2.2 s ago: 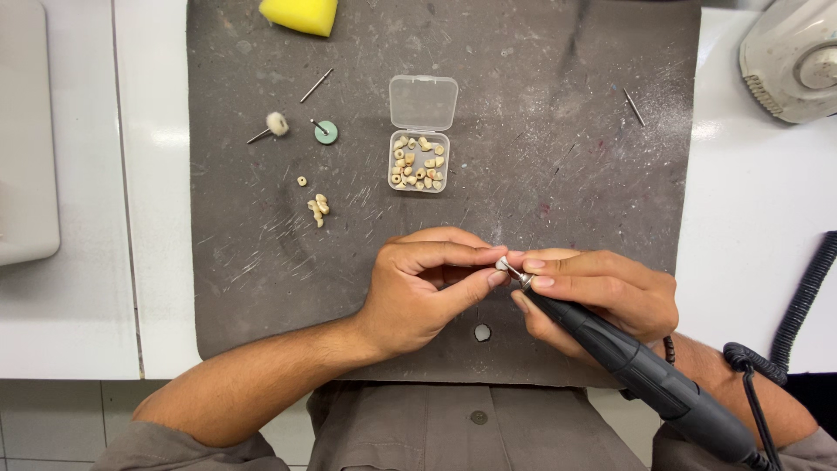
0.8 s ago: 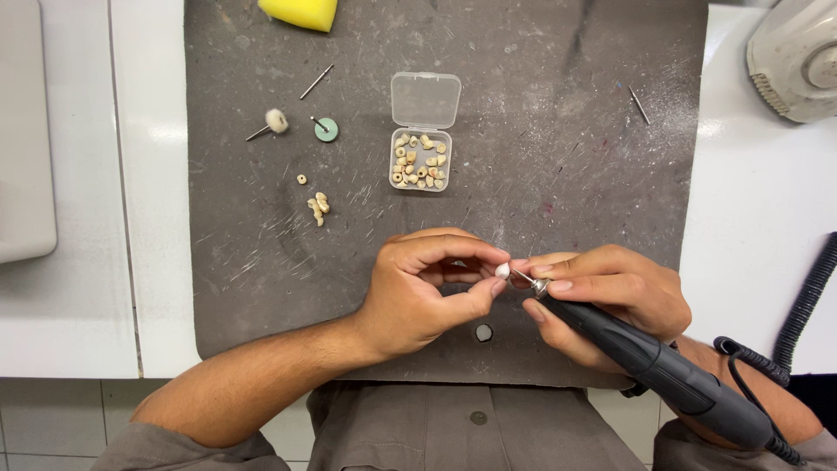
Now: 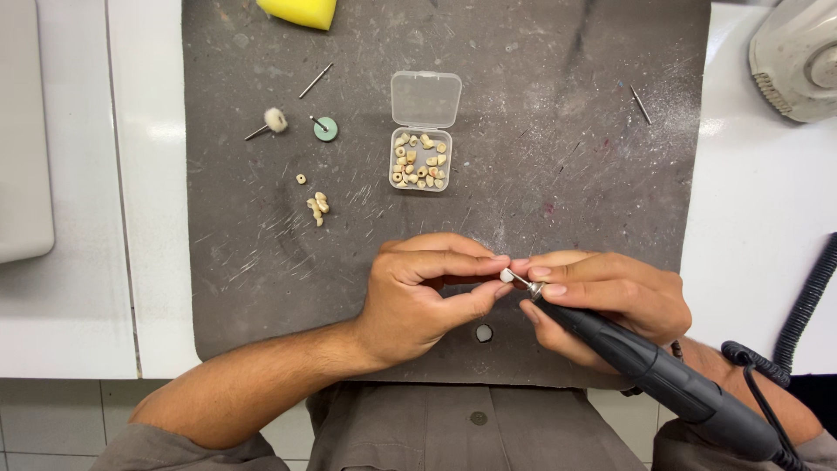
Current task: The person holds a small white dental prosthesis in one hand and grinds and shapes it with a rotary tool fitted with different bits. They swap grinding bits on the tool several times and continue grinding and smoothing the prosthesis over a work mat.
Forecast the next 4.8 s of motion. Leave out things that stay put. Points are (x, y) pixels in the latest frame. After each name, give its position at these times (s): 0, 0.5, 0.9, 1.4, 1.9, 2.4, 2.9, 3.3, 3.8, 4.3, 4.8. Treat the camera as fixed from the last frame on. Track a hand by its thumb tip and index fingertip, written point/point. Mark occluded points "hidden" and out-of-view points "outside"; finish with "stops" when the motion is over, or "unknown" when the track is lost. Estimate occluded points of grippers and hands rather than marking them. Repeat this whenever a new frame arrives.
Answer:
black rotary tool: (647, 366) (642, 373) (643, 373) (640, 372) (642, 371) (643, 368) (641, 369) (659, 359) (653, 368) (645, 378) (632, 387)
left hand: (498, 288)/(506, 266) (499, 287)/(507, 267) (500, 288)/(506, 268) (499, 287)/(506, 267) (501, 286)/(505, 266) (499, 284)/(506, 264) (500, 286)/(505, 266) (491, 278)/(511, 259) (489, 279)/(511, 266) (491, 281)/(513, 267) (493, 272)/(505, 264)
right hand: (527, 303)/(549, 283) (522, 305)/(542, 284) (523, 304)/(547, 284) (524, 305)/(544, 285) (524, 301)/(545, 281) (523, 307)/(543, 281) (523, 304)/(543, 281) (539, 298)/(565, 274) (533, 308)/(564, 287) (529, 319)/(557, 300) (523, 320)/(549, 306)

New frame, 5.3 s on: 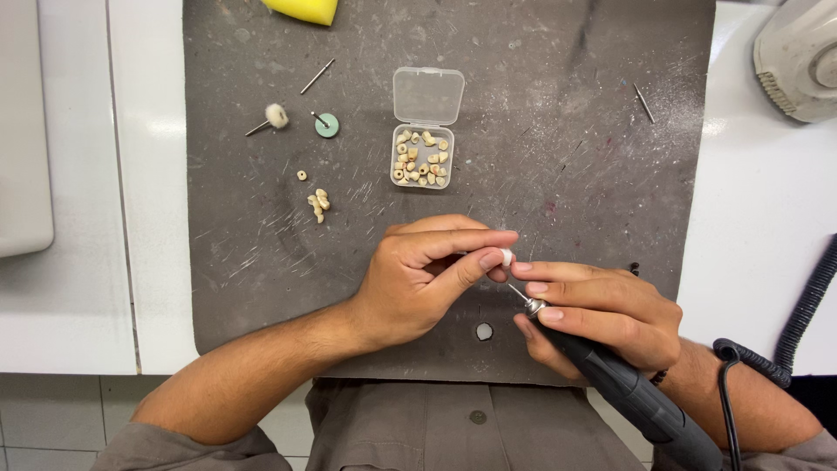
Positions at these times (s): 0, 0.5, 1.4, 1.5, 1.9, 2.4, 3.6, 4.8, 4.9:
black rotary tool: (625, 386) (615, 391) (608, 387) (608, 387) (605, 390) (598, 393) (589, 393) stops
left hand: (492, 258)/(514, 240) (492, 260)/(514, 245) (496, 263)/(513, 242) (493, 262)/(509, 243) (487, 260)/(514, 246) (466, 266)/(510, 247) (454, 273)/(505, 242) stops
right hand: (520, 318)/(547, 302) (513, 319)/(542, 309) (515, 313)/(543, 302) (513, 313)/(541, 301) (514, 318)/(539, 306) (507, 323)/(532, 312) (500, 325)/(520, 312) stops

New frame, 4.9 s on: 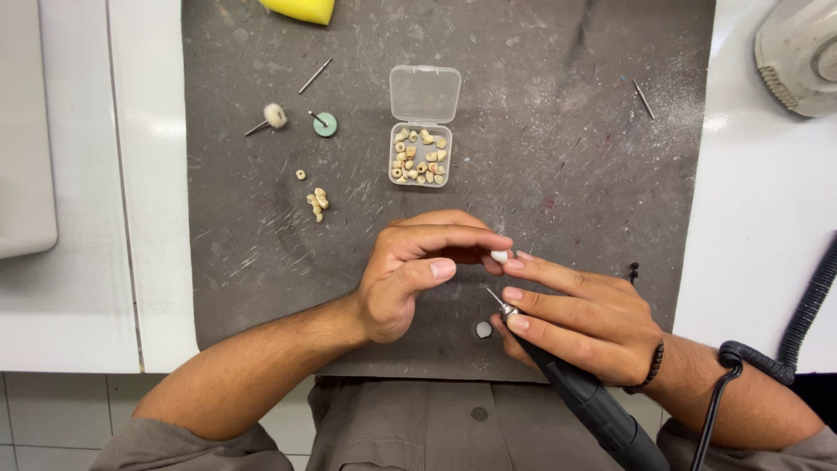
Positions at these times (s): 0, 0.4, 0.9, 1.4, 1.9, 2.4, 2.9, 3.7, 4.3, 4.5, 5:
small white dental prosthesis: (500, 256) (502, 262) (499, 275) (500, 278) (502, 275) (497, 264) (505, 261) (504, 264) stops
black rotary tool: (583, 392) (587, 397) (590, 402) (590, 402) (598, 402) (648, 368) (659, 352) (663, 349) (662, 346) (658, 347) (651, 359)
left hand: (443, 270)/(498, 246) (482, 265)/(508, 250) (495, 286)/(505, 244) (495, 288)/(502, 271) (498, 283)/(503, 261) (491, 278)/(494, 258) (493, 274)/(504, 254) (493, 281)/(503, 254) (492, 280)/(497, 256) stops
right hand: (497, 323)/(513, 310) (501, 326)/(520, 317) (502, 334)/(523, 330) (504, 331)/(522, 327) (504, 328)/(528, 324) (528, 313)/(556, 285) (537, 307)/(560, 275) (544, 305)/(570, 273) (543, 300)/(565, 268) (540, 301)/(562, 269) (528, 305)/(555, 276)

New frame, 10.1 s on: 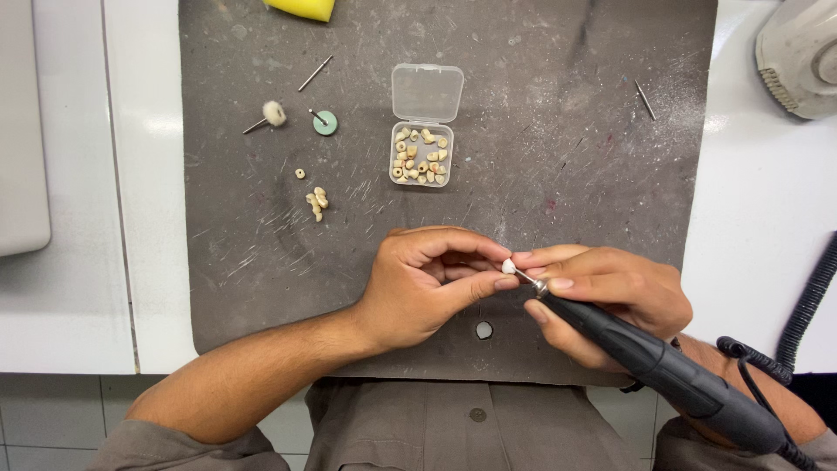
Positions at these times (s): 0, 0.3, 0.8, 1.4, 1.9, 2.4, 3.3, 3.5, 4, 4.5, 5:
small white dental prosthesis: (509, 266) (500, 246) (512, 259) (507, 254) (509, 263) (516, 267) (513, 268) (517, 270) (518, 271) (516, 268) (512, 261)
black rotary tool: (655, 362) (668, 347) (641, 339) (621, 330) (630, 333) (630, 337) (603, 341) (602, 340) (599, 342) (606, 338) (617, 336)
left hand: (496, 280)/(505, 256) (488, 257)/(500, 237) (498, 267)/(528, 240) (492, 268)/(499, 244) (498, 277)/(495, 266) (500, 273)/(517, 257) (495, 265)/(510, 245) (497, 268)/(509, 259) (500, 271)/(512, 259) (495, 262)/(510, 253) (494, 258)/(513, 244)
right hand: (532, 299)/(557, 273) (548, 293)/(573, 265) (547, 269)/(569, 239) (524, 262)/(555, 231) (526, 275)/(549, 241) (524, 284)/(561, 242) (512, 289)/(551, 255) (509, 289)/(548, 252) (511, 288)/(553, 253) (511, 288)/(550, 241) (519, 285)/(560, 240)

